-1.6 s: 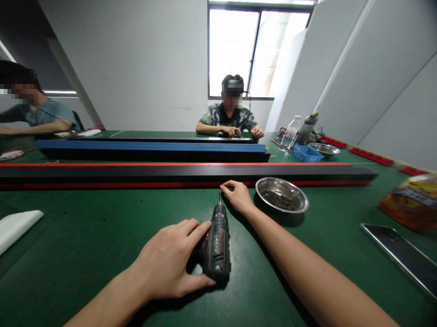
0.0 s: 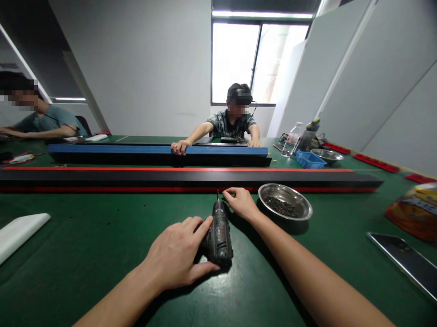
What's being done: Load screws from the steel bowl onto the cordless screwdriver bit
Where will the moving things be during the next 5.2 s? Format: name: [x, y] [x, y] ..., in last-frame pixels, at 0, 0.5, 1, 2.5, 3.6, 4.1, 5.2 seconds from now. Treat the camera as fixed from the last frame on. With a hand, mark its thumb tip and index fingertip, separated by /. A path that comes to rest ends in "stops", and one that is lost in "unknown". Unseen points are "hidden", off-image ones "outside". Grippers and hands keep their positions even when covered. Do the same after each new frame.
black cordless screwdriver: [221, 238] [220, 238] [221, 248] [222, 254] stops
left hand: [216, 263]/[214, 221] [217, 266]/[213, 222] [213, 278]/[214, 228] [214, 291]/[216, 233] stops
right hand: [225, 191]/[221, 194] [265, 184]/[275, 196] unknown

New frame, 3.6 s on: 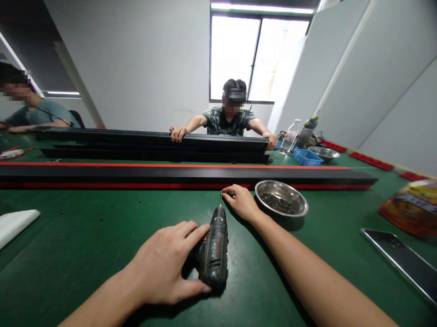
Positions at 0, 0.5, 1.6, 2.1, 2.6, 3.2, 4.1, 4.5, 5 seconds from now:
black cordless screwdriver: [216, 252] [215, 251] [216, 252] [215, 252] [215, 239] [215, 237] [214, 246] [215, 249] [217, 254]
left hand: [205, 287]/[211, 230] [205, 287]/[211, 230] [206, 287]/[211, 230] [206, 288]/[211, 230] [210, 267]/[209, 220] [208, 266]/[207, 219] [205, 275]/[209, 226] [206, 281]/[211, 229] [204, 290]/[213, 233]
right hand: [223, 194]/[221, 193] [224, 193]/[221, 192] [223, 192]/[219, 192] [225, 195]/[218, 190] [223, 194]/[218, 192] [262, 179]/[274, 192] [270, 191]/[268, 192] [255, 180]/[252, 184] [221, 189]/[221, 192]

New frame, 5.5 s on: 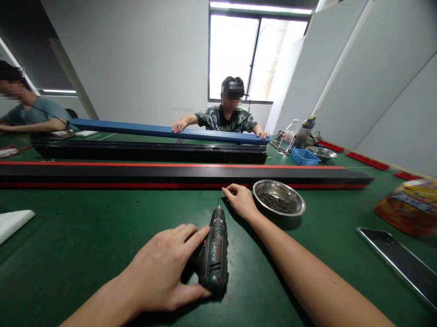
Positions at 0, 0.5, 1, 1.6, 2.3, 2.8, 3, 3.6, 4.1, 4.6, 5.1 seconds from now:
black cordless screwdriver: [216, 254] [216, 254] [216, 253] [216, 253] [216, 254] [216, 254] [216, 247] [214, 236] [213, 236] [215, 249] [215, 253]
left hand: [205, 289]/[212, 232] [205, 291]/[212, 232] [205, 290]/[211, 233] [206, 290]/[211, 232] [204, 289]/[211, 232] [206, 288]/[211, 231] [208, 281]/[210, 228] [210, 265]/[208, 220] [208, 264]/[206, 219] [206, 284]/[209, 229] [205, 290]/[209, 231]
right hand: [223, 189]/[223, 194] [223, 190]/[221, 192] [225, 188]/[222, 192] [223, 189]/[220, 193] [220, 189]/[217, 196] [221, 187]/[217, 196] [222, 187]/[218, 195] [232, 183]/[242, 196] [265, 190]/[273, 195] [268, 200]/[269, 200] [267, 192]/[266, 194]

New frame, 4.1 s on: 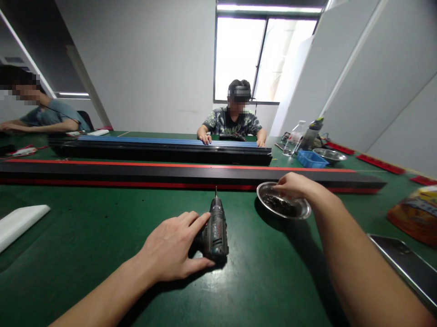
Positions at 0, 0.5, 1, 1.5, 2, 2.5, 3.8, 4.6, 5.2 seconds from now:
black cordless screwdriver: [217, 233] [219, 246] [218, 250] [220, 253] stops
left hand: [212, 260]/[211, 217] [210, 279]/[213, 227] [208, 284]/[213, 229] [208, 289]/[215, 231] [208, 290]/[216, 232] [208, 288]/[215, 231] [210, 294]/[215, 233] stops
right hand: [269, 191]/[277, 196] [272, 201]/[274, 201] [271, 193]/[270, 195] [267, 198]/[269, 196] [269, 195]/[269, 195] [246, 177]/[248, 181] [226, 191]/[224, 196] [229, 185]/[224, 195] [229, 186]/[224, 196]

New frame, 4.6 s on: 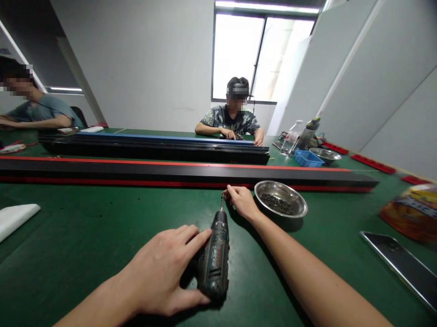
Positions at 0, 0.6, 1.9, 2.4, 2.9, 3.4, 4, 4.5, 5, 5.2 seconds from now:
black cordless screwdriver: [216, 258] [216, 258] [217, 258] [216, 258] [216, 258] [216, 258] [216, 258] [216, 258] [214, 247] [214, 242]
left hand: [206, 299]/[212, 236] [206, 298]/[212, 236] [206, 296]/[213, 235] [206, 298]/[212, 235] [205, 295]/[213, 235] [206, 296]/[213, 235] [205, 296]/[213, 235] [205, 296]/[212, 235] [207, 276]/[210, 226] [207, 270]/[209, 222]

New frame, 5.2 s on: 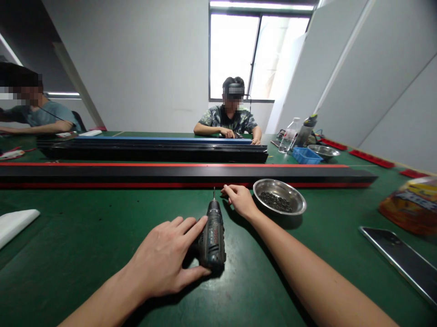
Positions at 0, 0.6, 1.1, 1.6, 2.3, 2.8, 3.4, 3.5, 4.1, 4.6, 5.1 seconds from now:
black cordless screwdriver: [214, 239] [212, 234] [212, 233] [212, 243] [212, 243] [214, 249] [216, 253] [216, 253] [216, 246] [215, 244] [217, 251]
left hand: [208, 266]/[209, 220] [206, 257]/[207, 217] [205, 258]/[207, 217] [203, 271]/[208, 225] [202, 272]/[207, 225] [201, 281]/[211, 229] [204, 287]/[213, 230] [205, 288]/[213, 231] [208, 278]/[210, 227] [208, 276]/[210, 225] [206, 286]/[213, 229]
right hand: [224, 186]/[220, 195] [222, 189]/[219, 196] [245, 165]/[248, 178] [262, 184]/[271, 194] [269, 189]/[267, 190] [223, 182]/[223, 185] [226, 188]/[223, 189] [227, 187]/[224, 189] [227, 189]/[222, 191] [226, 190]/[222, 192] [225, 182]/[218, 190]

